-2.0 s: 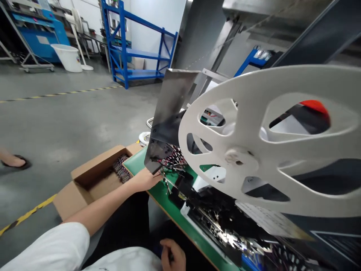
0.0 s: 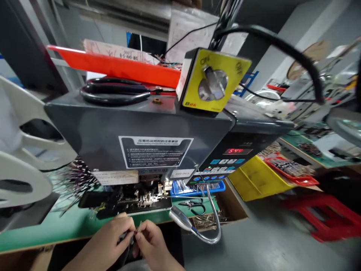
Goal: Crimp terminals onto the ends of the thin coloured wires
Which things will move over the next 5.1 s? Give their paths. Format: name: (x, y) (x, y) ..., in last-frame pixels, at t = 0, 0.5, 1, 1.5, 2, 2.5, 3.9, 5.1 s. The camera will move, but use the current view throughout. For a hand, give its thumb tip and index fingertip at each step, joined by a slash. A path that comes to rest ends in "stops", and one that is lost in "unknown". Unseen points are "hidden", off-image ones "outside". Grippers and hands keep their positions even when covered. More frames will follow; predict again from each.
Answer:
short black cable with thin coloured wires: (134, 234) (141, 219) (142, 225) (141, 221) (140, 223) (146, 215) (145, 211) (146, 212)
right hand: (137, 233)/(139, 236) (142, 220)/(143, 219) (143, 222)/(148, 224) (144, 218)/(145, 218) (141, 222)/(143, 222) (148, 208)/(153, 204) (146, 207)/(149, 204) (148, 205)/(148, 209)

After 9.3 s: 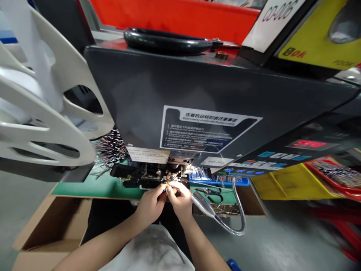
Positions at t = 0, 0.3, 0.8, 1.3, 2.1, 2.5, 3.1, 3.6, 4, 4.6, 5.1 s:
right hand: (169, 187)/(168, 184) (169, 187)/(168, 185) (170, 186)/(167, 184) (169, 187)/(167, 186) (169, 186)/(168, 185) (169, 185)/(169, 190) (170, 187)/(167, 185) (168, 187)/(167, 184) (168, 187)/(168, 185) (169, 187)/(166, 184) (169, 199)/(170, 194)

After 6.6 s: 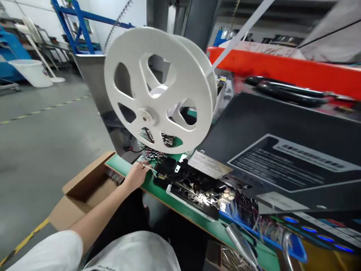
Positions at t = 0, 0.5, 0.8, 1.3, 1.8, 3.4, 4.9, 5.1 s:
short black cable with thin coloured wires: (147, 166) (150, 176) (152, 183) (156, 195) (171, 212) (185, 214) (198, 210) (196, 210)

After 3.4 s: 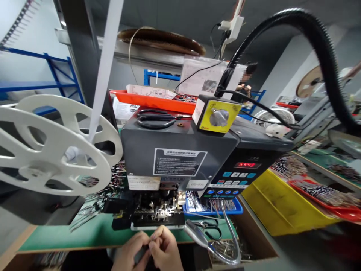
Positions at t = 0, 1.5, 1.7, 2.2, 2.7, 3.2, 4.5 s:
short black cable with thin coloured wires: (149, 242) (160, 228) (159, 230) (158, 228) (158, 226) (159, 224) (158, 227)
left hand: (152, 248)/(151, 252) (163, 231)/(163, 233) (161, 232)/(161, 235) (158, 234)/(157, 241) (157, 230)/(161, 232) (157, 228)/(161, 229) (158, 231)/(161, 234)
right hand: (151, 241)/(153, 242) (164, 220)/(164, 226) (163, 222)/(164, 227) (160, 223)/(161, 223) (161, 223)/(160, 219) (161, 222)/(160, 219) (161, 220)/(161, 221)

